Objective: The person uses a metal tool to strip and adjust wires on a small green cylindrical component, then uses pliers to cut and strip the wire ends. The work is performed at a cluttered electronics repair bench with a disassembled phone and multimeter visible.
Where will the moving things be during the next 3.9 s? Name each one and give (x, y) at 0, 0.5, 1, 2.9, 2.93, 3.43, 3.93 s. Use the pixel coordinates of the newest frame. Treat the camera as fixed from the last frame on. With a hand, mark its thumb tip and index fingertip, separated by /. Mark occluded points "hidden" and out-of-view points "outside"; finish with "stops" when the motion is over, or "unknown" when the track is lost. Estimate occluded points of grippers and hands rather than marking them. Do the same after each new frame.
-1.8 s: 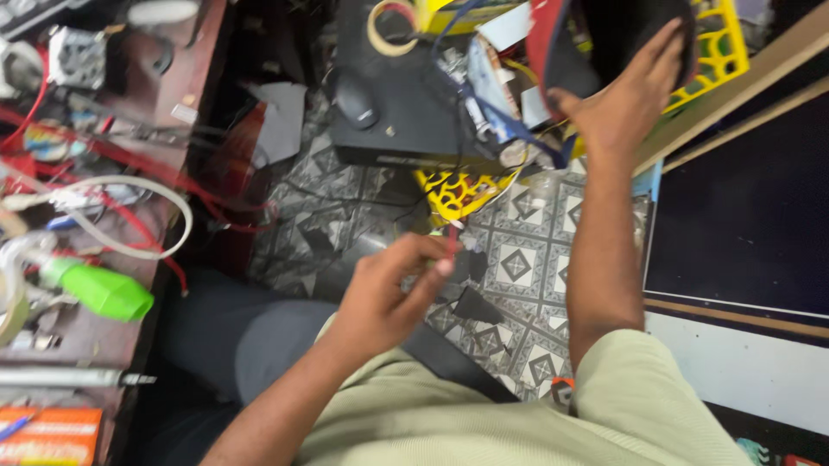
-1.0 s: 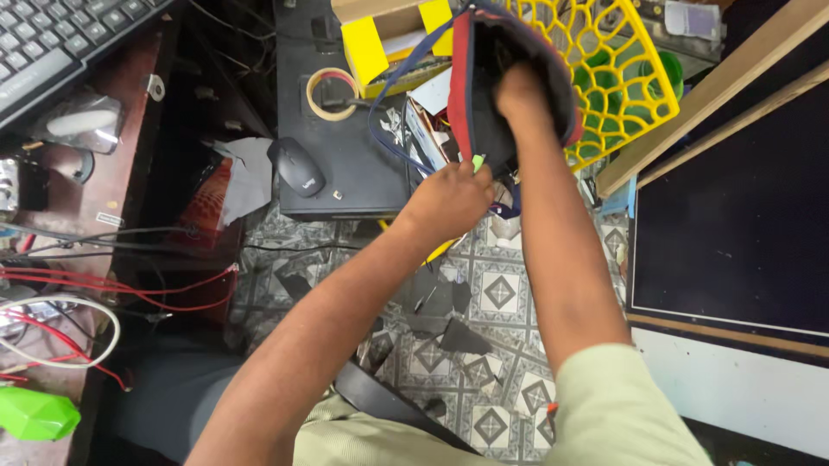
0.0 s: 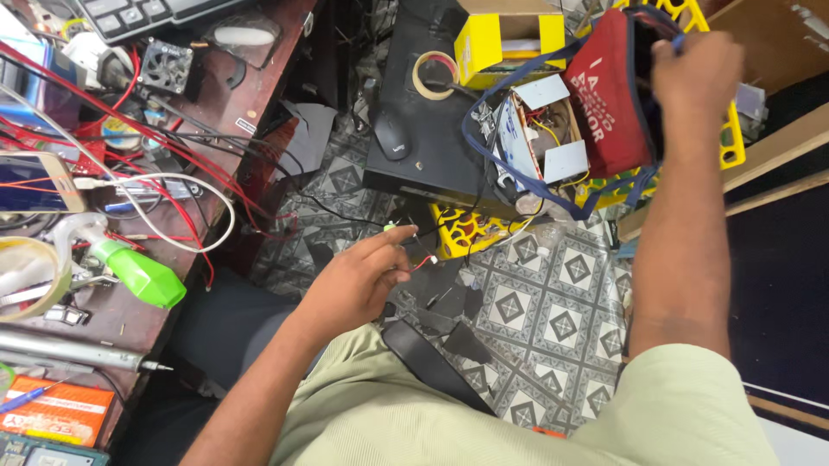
small green cylindrical battery: (390, 229) (378, 257) (378, 264) (186, 333) (182, 336) (212, 432) (214, 411)
thin red wire: (421, 264) (411, 293) (413, 300) hidden hidden (192, 388) (196, 364)
left hand: (399, 280)/(399, 269) (389, 308)/(385, 299) (392, 312)/(389, 304) (123, 311)/(157, 304) (121, 314)/(156, 308) (182, 406)/(215, 404) (182, 388)/(219, 387)
right hand: (653, 49)/(670, 55) (663, 70)/(673, 72) (650, 17)/(667, 25) (445, 80)/(451, 20) (435, 84)/(437, 25) (292, 75)/(284, 25) unknown

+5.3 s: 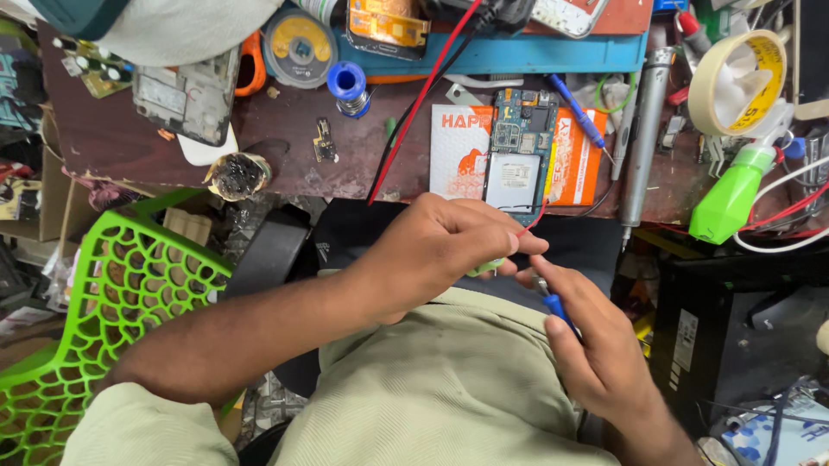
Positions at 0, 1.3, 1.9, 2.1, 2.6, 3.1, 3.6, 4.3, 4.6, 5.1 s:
small green cylindrical battery: (486, 267) (484, 289) (464, 248) (461, 248) (464, 252) (466, 256) (462, 262) (445, 209) (431, 199) (405, 183)
blue-handled cutting pliers: (553, 303) (531, 309) (505, 304) (499, 295) (503, 294) (507, 296) (505, 311) (671, 318) (652, 297) (613, 298)
thin red wire: (535, 221) (530, 244) (523, 168) (514, 164) (518, 174) (522, 178) (522, 181) (617, 259) (596, 244) (558, 254)
left hand: (508, 238)/(532, 251) (518, 256)/(505, 274) (470, 168)/(486, 220) (457, 165)/(476, 220) (466, 177)/(484, 225) (471, 180)/(490, 228) (473, 183)/(492, 227) (479, 212)/(474, 206) (357, 153)/(368, 133) (417, 165)/(409, 155)
right hand: (551, 322)/(535, 265) (539, 309)/(520, 283) (520, 321)/(492, 283) (517, 311)/(489, 274) (520, 306)/(495, 275) (524, 308)/(498, 277) (510, 326)/(500, 289) (617, 282)/(673, 300) (600, 271)/(649, 279) (563, 275)/(611, 270)

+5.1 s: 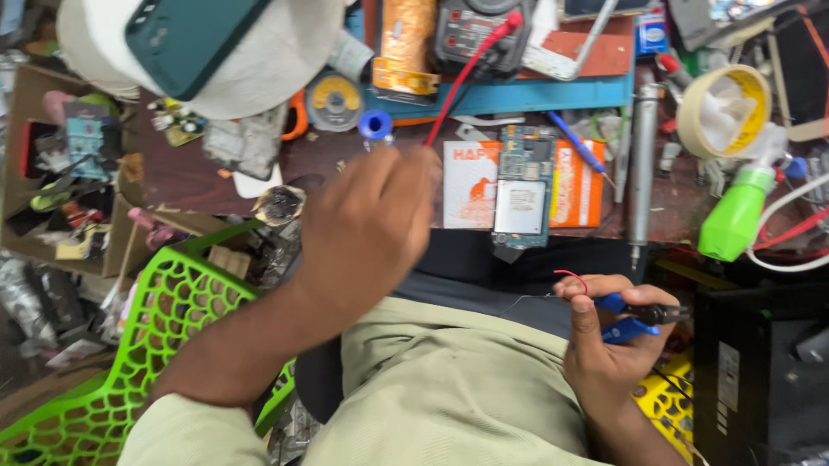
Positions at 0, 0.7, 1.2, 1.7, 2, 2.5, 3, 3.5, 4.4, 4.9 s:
small green cylindrical battery: (422, 208) (390, 189) stops
blue-handled cutting pliers: (630, 317) (565, 309) (555, 335) (550, 335) (581, 333) (609, 331) (582, 346) (578, 316) (547, 328) (545, 334)
thin red wire: (573, 276) (543, 292) (549, 317) (544, 315) (534, 323) (530, 305) (506, 262) (519, 276) hidden hidden
thin black wire: hidden hidden (584, 320) (578, 323) (536, 340) (526, 272) (557, 269) (573, 267) hidden hidden
left hand: (435, 194)/(428, 185) (532, 309)/(538, 291) (530, 327)/(537, 311) (525, 316)/(530, 308) (507, 309)/(512, 310) (512, 301)/(516, 295) (518, 276)/(514, 265) (526, 293)/(517, 266) (520, 304)/(518, 293) (511, 311)/(522, 297)
right hand: (579, 296)/(626, 289) (545, 312)/(548, 273) (525, 320)/(539, 284) (526, 313)/(540, 283) (582, 300)/(596, 285) (644, 323)/(630, 290) (540, 341)/(555, 305) (521, 322)/(562, 296) (527, 326)/(535, 297) (521, 325)/(525, 296)

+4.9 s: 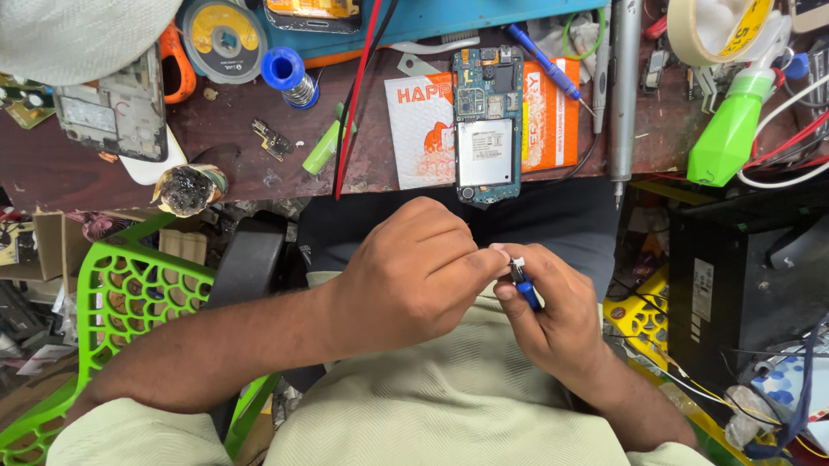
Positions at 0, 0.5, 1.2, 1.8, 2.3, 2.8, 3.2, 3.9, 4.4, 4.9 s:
blue-handled cutting pliers: (525, 286) (581, 265) (573, 261) (645, 141) (568, 219) (528, 223) (508, 246) (507, 239) (507, 262) (504, 258)
left hand: (485, 273)/(495, 257) (492, 273)/(491, 267) (497, 287)/(505, 276) (428, 158)/(448, 95) (461, 220)/(483, 183) (479, 212)/(477, 197) (472, 229)/(479, 209) (488, 227)/(478, 210) (492, 265)/(450, 248) (483, 267)/(454, 263)
right hand: (498, 280)/(500, 248) (557, 275)/(584, 235) (523, 274)/(556, 235) (582, 136)/(641, 91) (507, 220)/(550, 183) (498, 222)/(512, 177) (478, 233)/(489, 186) (486, 218)/(497, 177) (475, 259)/(477, 211) (488, 268)/(502, 192)

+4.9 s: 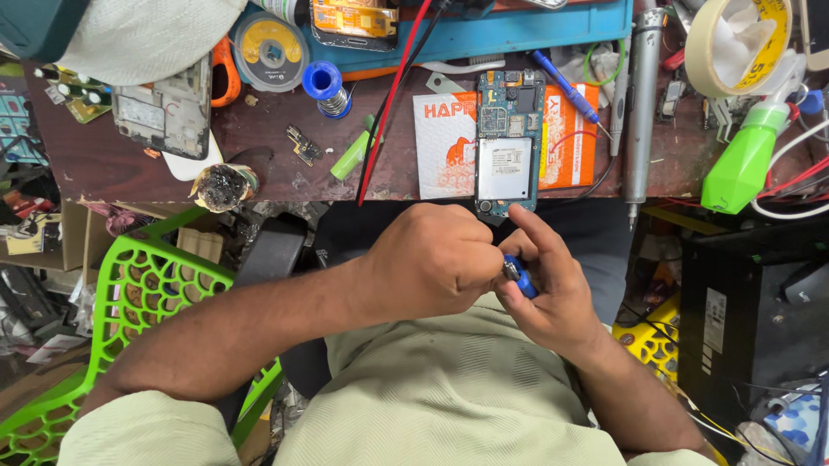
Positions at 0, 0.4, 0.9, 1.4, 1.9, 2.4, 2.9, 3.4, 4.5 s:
blue-handled cutting pliers: (517, 274) (595, 251) (528, 282) (564, 289) (666, 267) (654, 265) (525, 286) (595, 296) (629, 268)
thin black wire: hidden hidden (481, 248) (493, 282) (557, 236) (559, 241) (541, 259) (523, 276) (523, 252)
left hand: (496, 281)/(469, 275) (508, 249)/(452, 265) (491, 239)/(453, 249) (481, 286)/(474, 278) (500, 253)/(524, 218) (496, 261)/(524, 235) (513, 275)/(511, 257) (504, 279)/(507, 267) (495, 223)/(529, 218)
right hand: (501, 283)/(518, 209) (564, 242)/(599, 201) (528, 286)/(545, 250) (509, 294)/(551, 260) (617, 255)/(675, 237) (612, 256)/(655, 233) (499, 286)/(509, 251) (538, 286)/(590, 256) (583, 263)/(631, 239)

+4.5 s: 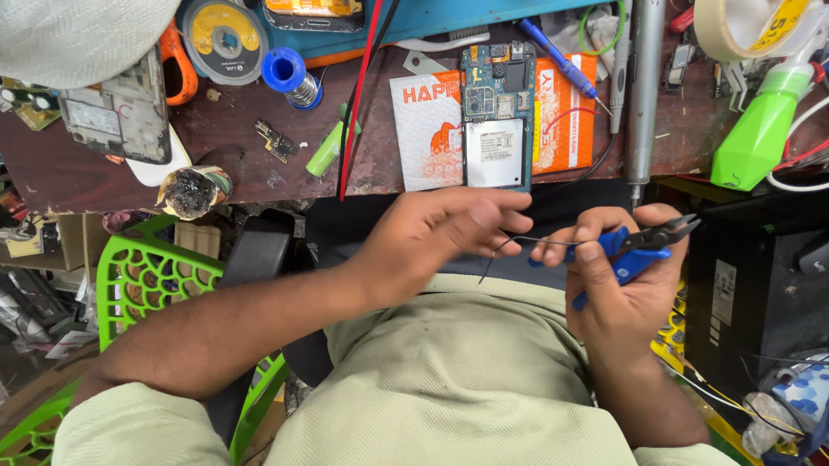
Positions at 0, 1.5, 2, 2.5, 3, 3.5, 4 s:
blue-handled cutting pliers: (632, 251) (526, 276) (582, 176) (541, 160) (505, 210) (509, 190) (534, 170)
thin black wire: (518, 239) hidden (454, 128) hidden hidden hidden hidden
left hand: (485, 214)/(523, 204) (498, 272)/(500, 255) (436, 163)/(446, 138) (430, 167)/(448, 143) (420, 176)/(443, 160) (419, 178)/(448, 162) (501, 228)/(520, 226)
right hand: (583, 247)/(635, 221) (500, 272)/(504, 226) (594, 159)/(587, 149) (537, 163)/(553, 132) (454, 209)/(492, 181) (467, 179)/(495, 162) (486, 164)/(507, 143)

